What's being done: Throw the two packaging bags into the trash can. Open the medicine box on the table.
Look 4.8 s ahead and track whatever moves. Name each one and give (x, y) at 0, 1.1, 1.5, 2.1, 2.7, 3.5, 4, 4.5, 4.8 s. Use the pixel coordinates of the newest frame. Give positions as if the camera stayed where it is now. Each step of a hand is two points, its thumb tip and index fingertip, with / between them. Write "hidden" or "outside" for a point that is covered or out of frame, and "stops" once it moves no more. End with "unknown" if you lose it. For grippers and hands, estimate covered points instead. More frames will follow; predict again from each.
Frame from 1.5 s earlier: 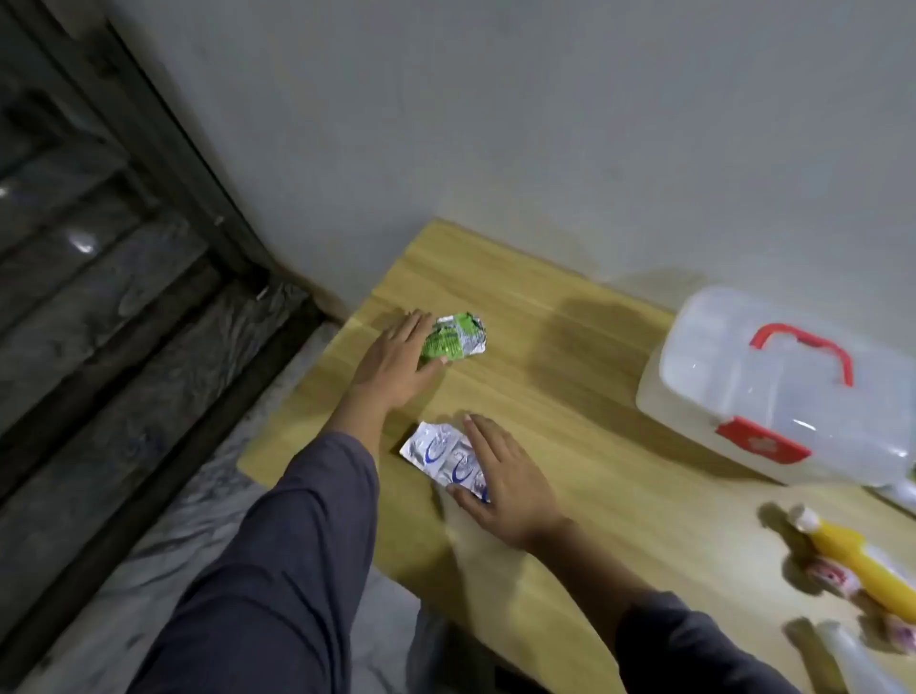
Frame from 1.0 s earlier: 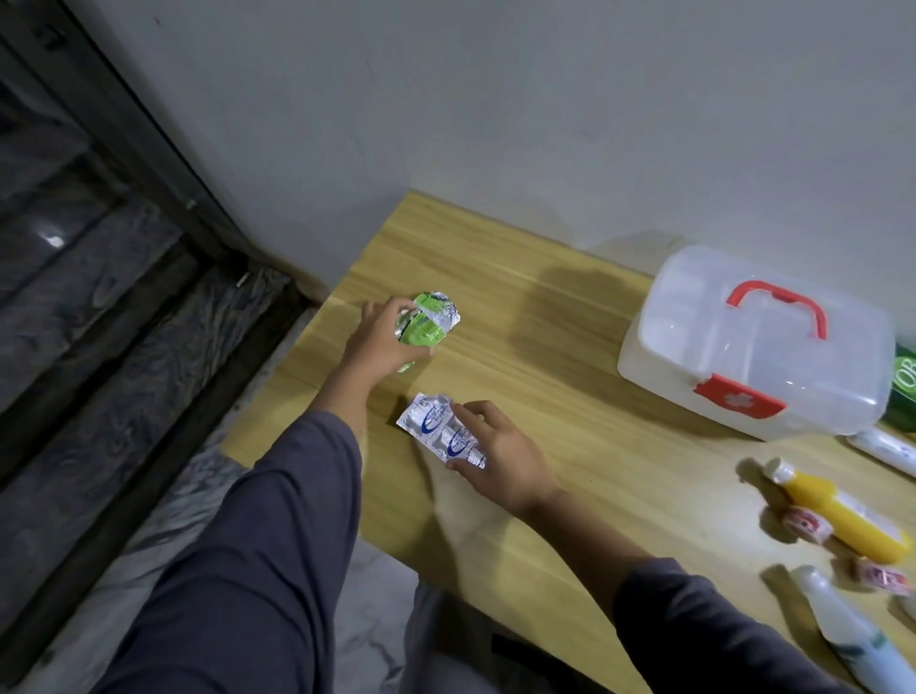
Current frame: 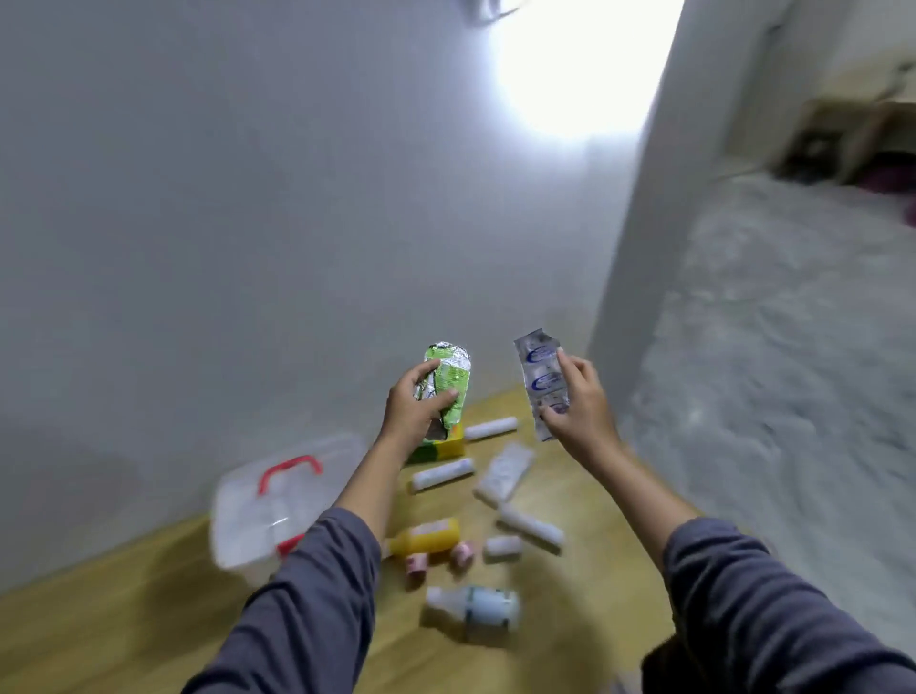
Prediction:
green foil packaging bag: (445, 384) outside outside outside hidden hidden hidden hidden hidden
silver and blue packaging bag: (542, 379) outside outside hidden hidden hidden hidden hidden hidden
translucent medicine box lid with red handle: (286, 498) (286, 498) (286, 498) (286, 498) (286, 498) (286, 498) (286, 498) (293, 497) (274, 483)
left hand: (455, 396)/(441, 364) outside/(755, 675) outside/(730, 653) (866, 690)/(849, 609) (587, 515)/(563, 447) (281, 557)/(246, 496) (283, 542)/(246, 490) (300, 538)/(219, 507) (306, 554)/(242, 509)
right hand: (544, 405)/(558, 350) outside outside outside (640, 548)/(670, 501) (309, 552)/(292, 495) (313, 551)/(296, 519) (314, 525)/(298, 510) (295, 487)/(282, 473)

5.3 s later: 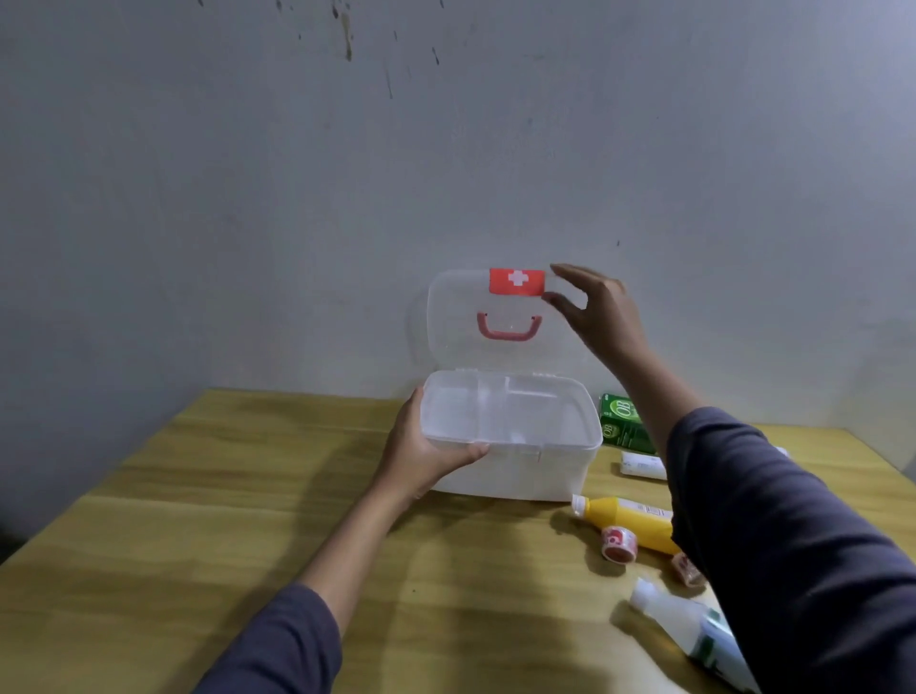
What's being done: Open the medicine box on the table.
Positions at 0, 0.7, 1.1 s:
left hand: (493, 448)/(450, 384) (488, 456)/(433, 396) (481, 454)/(433, 391)
right hand: (546, 295)/(552, 267) (594, 333)/(596, 324) (632, 442)/(646, 397)

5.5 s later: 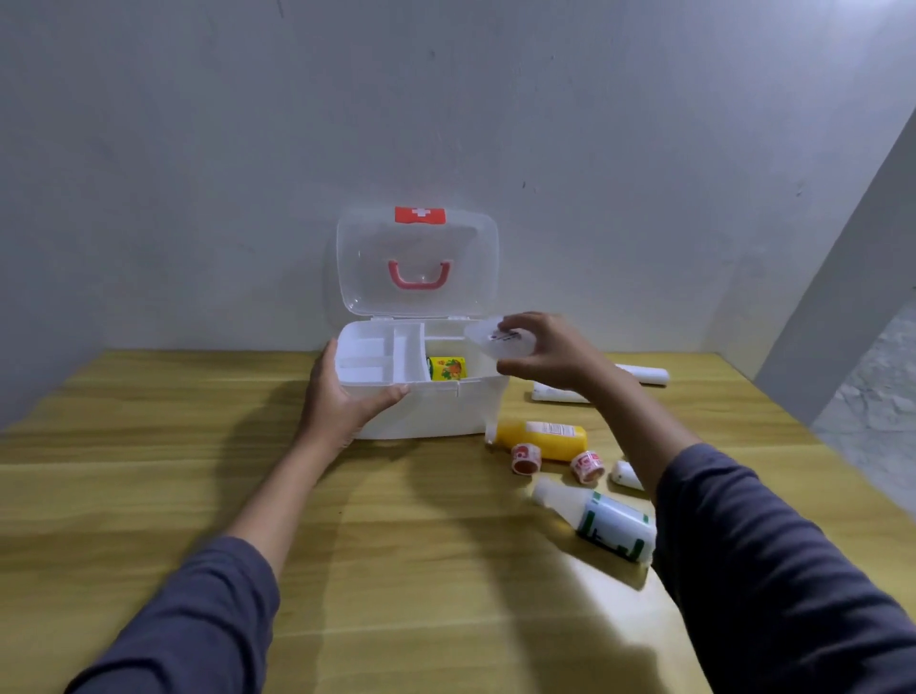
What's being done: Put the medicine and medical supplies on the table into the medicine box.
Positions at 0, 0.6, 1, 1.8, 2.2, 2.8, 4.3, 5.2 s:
flat clear plastic packet: (501, 339) (452, 358) (451, 363) (448, 364) (448, 364) hidden hidden hidden
yellow bottle with white cap: (541, 438) (541, 438) (541, 438) (541, 438) (549, 435) (474, 325) (452, 369) (452, 369)
white bottle with green label: (603, 521) (603, 521) (603, 521) (603, 521) (603, 521) (603, 521) (580, 509) (484, 353)
left hand: (410, 386)/(363, 338) (406, 389)/(354, 332) (405, 390)/(358, 334) (412, 387)/(354, 341) (410, 388)/(352, 342) (411, 388)/(358, 344) (406, 383)/(332, 342) (410, 386)/(343, 345)
right hand: (496, 362)/(498, 326) (455, 378)/(429, 352) (468, 376)/(458, 342) (540, 431)/(536, 397) (553, 454)/(545, 414) (452, 348)/(477, 306) (547, 500)/(562, 479) (469, 339)/(480, 331)

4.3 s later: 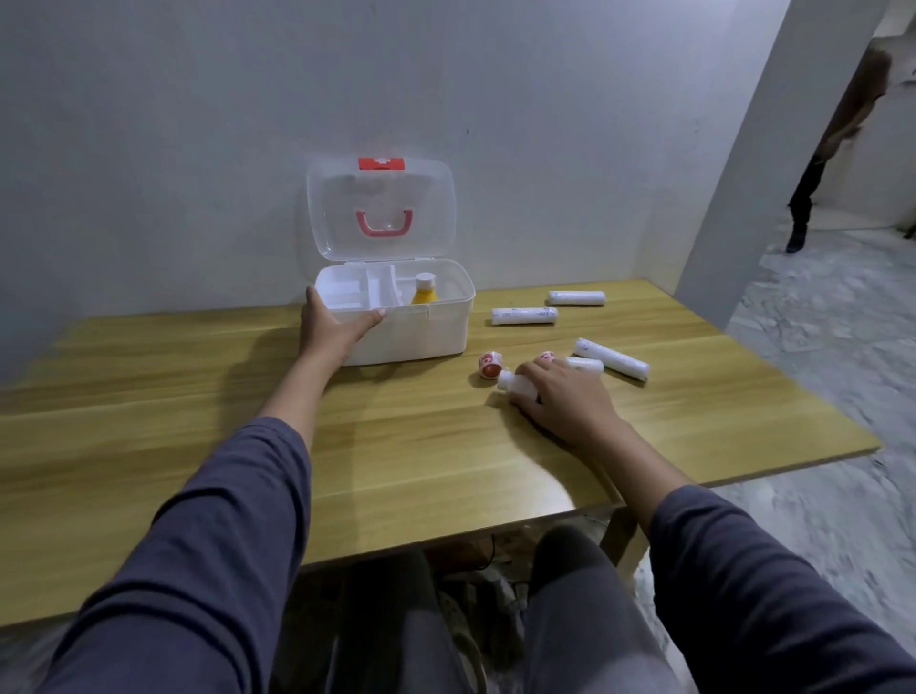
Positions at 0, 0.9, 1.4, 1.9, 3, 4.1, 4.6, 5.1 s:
white bottle with green label: (537, 391) (448, 270) (448, 286) (457, 278) stops
long white bandage roll with print: (524, 316) (524, 316) (524, 316) (524, 316) (513, 300) (444, 232) (454, 260) (451, 259)
long white bandage roll: (611, 359) (611, 359) (611, 359) (611, 359) (523, 306) (443, 240) (454, 263) hidden
left hand: (382, 309)/(310, 283) (387, 308)/(321, 284) (384, 311)/(327, 284) (390, 308)/(329, 283) stops
right hand: (510, 386)/(521, 372) (434, 262)/(442, 256) (434, 286)/(442, 273) (486, 282)/(490, 272) (510, 317)/(504, 306) (431, 257)/(439, 231) (441, 276)/(446, 254) (547, 293)/(552, 284)

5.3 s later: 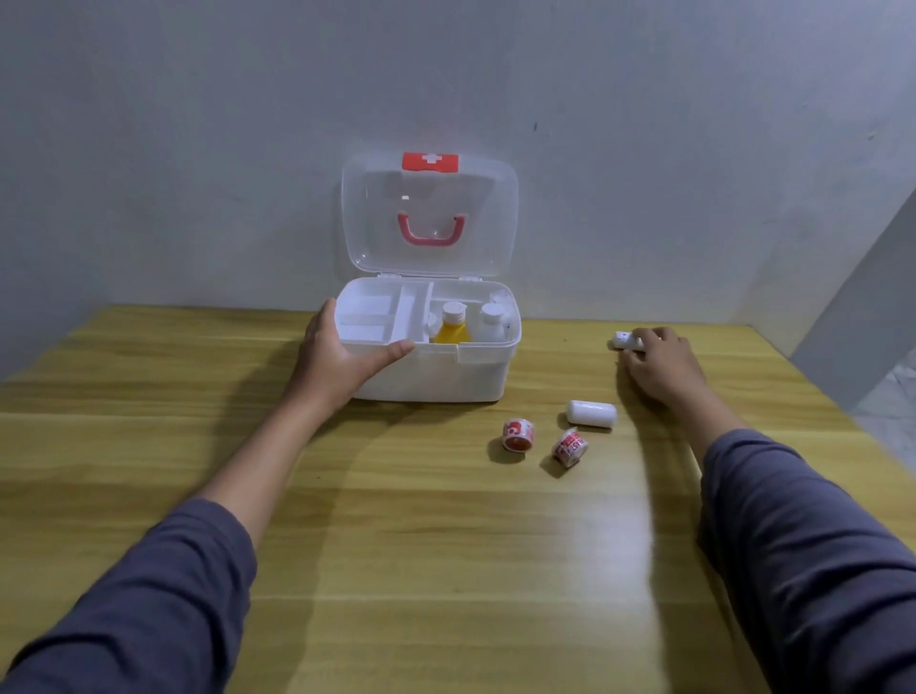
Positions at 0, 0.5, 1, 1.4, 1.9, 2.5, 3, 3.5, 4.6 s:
long white bandage roll: (643, 342) (625, 360) (582, 410) (576, 411) (574, 309) (358, 297) (410, 288) (417, 311) (407, 327)
short white bandage roll: (591, 414) (591, 414) (586, 424) (573, 417) (568, 316) (361, 309) (371, 332) stops
right hand: (629, 352)/(637, 337) (620, 369)/(619, 349) (568, 402)/(572, 399) (556, 416)/(582, 409) (554, 303)/(572, 323) (353, 311)/(370, 307) (400, 296)/(421, 262) (409, 308)/(423, 291) (537, 402)/(547, 391)

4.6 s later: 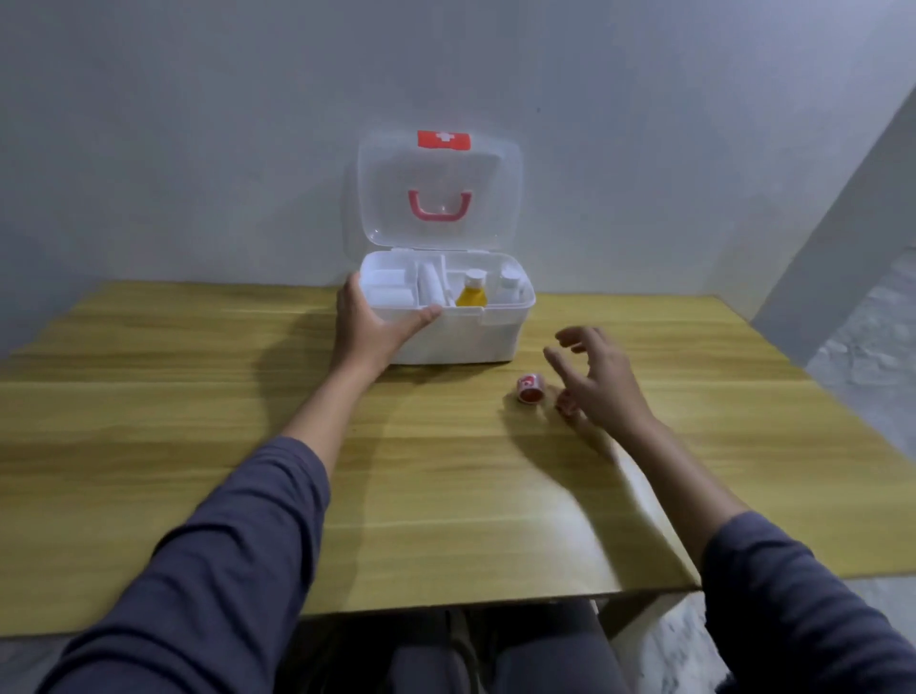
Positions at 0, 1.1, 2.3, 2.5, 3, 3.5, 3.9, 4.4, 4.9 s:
red and white tape roll: (531, 388) (392, 245) (380, 271) stops
red and white tape roll: (568, 403) (407, 236) (404, 270) stops
right hand: (547, 353)/(554, 344) (381, 249)/(393, 238) (393, 275)/(396, 261) (394, 273)/(394, 258) (391, 274)/(399, 268) (390, 271)/(397, 265) (383, 276)/(404, 266) (395, 276)/(409, 271) (395, 277)/(399, 272)

